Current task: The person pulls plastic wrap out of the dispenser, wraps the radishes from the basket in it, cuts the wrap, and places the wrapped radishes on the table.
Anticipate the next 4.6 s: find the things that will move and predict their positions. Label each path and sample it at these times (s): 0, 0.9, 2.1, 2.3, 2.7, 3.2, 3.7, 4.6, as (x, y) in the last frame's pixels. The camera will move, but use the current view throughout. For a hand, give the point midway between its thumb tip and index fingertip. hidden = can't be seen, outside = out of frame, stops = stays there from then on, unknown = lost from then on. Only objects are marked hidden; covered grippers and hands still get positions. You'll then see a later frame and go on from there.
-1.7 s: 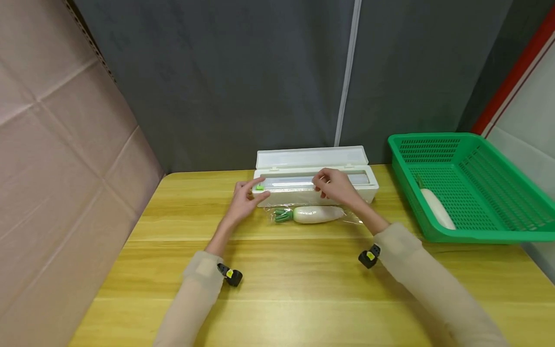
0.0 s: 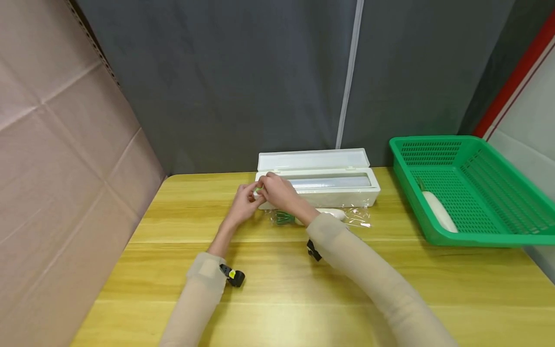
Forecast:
right hand: (258, 190) (266, 191) (305, 188) (312, 188) (318, 188) (333, 187) (349, 186) (367, 185)

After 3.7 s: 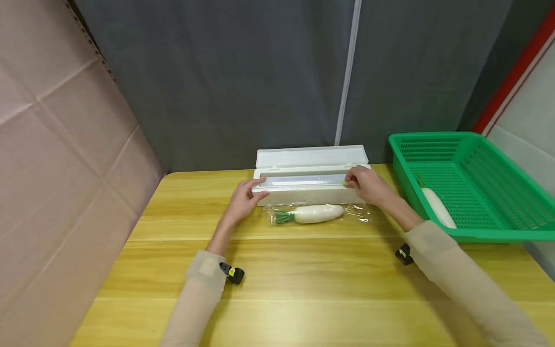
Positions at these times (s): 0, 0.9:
right hand: (348, 183) (366, 182)

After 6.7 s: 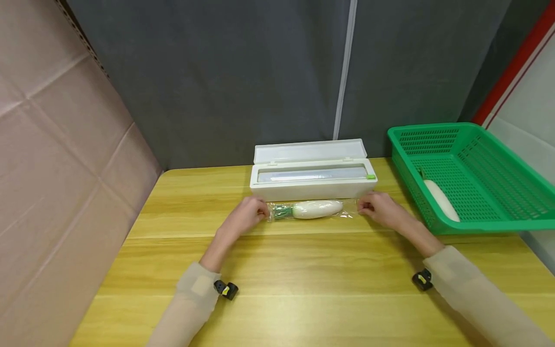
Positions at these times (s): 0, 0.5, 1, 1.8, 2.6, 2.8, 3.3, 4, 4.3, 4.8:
white radish with green leaves: (310, 209) (311, 209) (310, 206) (310, 208) (311, 208) (311, 206) (314, 198) (314, 194) (316, 194) (318, 198)
clear plastic wrap sheet: (313, 209) (314, 208) (315, 205) (314, 208) (313, 207) (315, 205) (318, 198) (318, 193) (320, 193) (322, 197)
left hand: (266, 217) (268, 218) (266, 213) (277, 209) (272, 206) (272, 203) (272, 195) (271, 194) (272, 195) (274, 199)
right hand: (362, 213) (364, 209) (368, 200) (353, 208) (356, 205) (358, 201) (363, 191) (367, 188) (371, 185) (375, 188)

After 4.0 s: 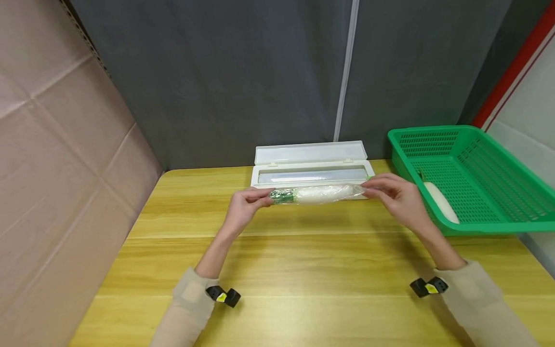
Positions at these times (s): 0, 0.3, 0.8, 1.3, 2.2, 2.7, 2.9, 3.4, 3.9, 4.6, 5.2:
white radish with green leaves: (315, 195) (317, 195) (319, 199) (318, 196) (317, 194) (318, 198) (321, 199) (320, 205) (316, 194) (300, 190) (291, 187)
clear plastic wrap sheet: (318, 194) (320, 194) (322, 198) (321, 195) (321, 194) (320, 198) (322, 199) (320, 205) (316, 194) (300, 190) (291, 187)
left hand: (272, 195) (273, 196) (275, 199) (274, 200) (270, 198) (270, 198) (273, 199) (275, 190) (268, 180) (301, 198) (296, 188)
right hand: (368, 190) (371, 187) (375, 190) (374, 190) (374, 190) (364, 188) (355, 192) (342, 216) (336, 204) (317, 203) (305, 203)

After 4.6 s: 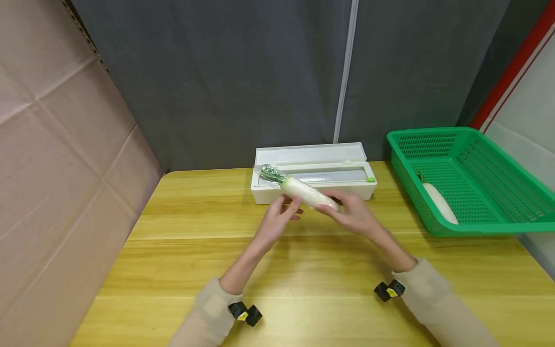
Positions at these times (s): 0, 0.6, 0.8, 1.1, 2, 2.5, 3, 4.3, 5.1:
white radish with green leaves: (300, 191) (290, 189) (291, 189) (285, 190) (256, 195) (239, 194) (224, 195) (197, 196) (190, 198)
clear plastic wrap sheet: (300, 191) (290, 189) (291, 189) (284, 190) (256, 195) (239, 195) (224, 197) (197, 197) (190, 200)
left hand: (301, 199) (296, 189) (295, 189) (289, 188) (258, 192) (241, 194) (226, 194) (195, 196) (188, 200)
right hand: (317, 204) (305, 203) (306, 202) (313, 197) (340, 187) (355, 181) (365, 179) stops

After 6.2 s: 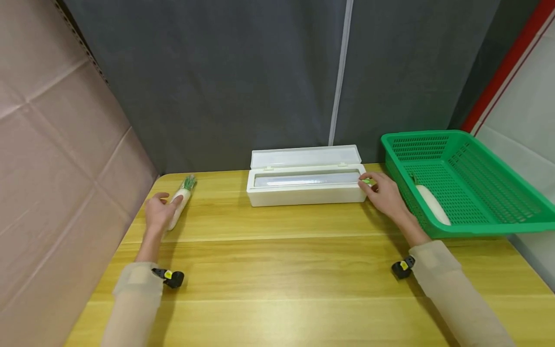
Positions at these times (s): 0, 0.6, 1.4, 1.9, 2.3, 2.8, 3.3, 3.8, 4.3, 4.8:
left hand: (171, 196) (177, 194) (218, 190) (245, 190) (259, 185) (264, 187) (262, 185) (259, 178) (258, 170) (256, 161)
right hand: (362, 181) (362, 181) (361, 180) (358, 180) (356, 181) (357, 181) (357, 179) (356, 172) (357, 163) (360, 154)

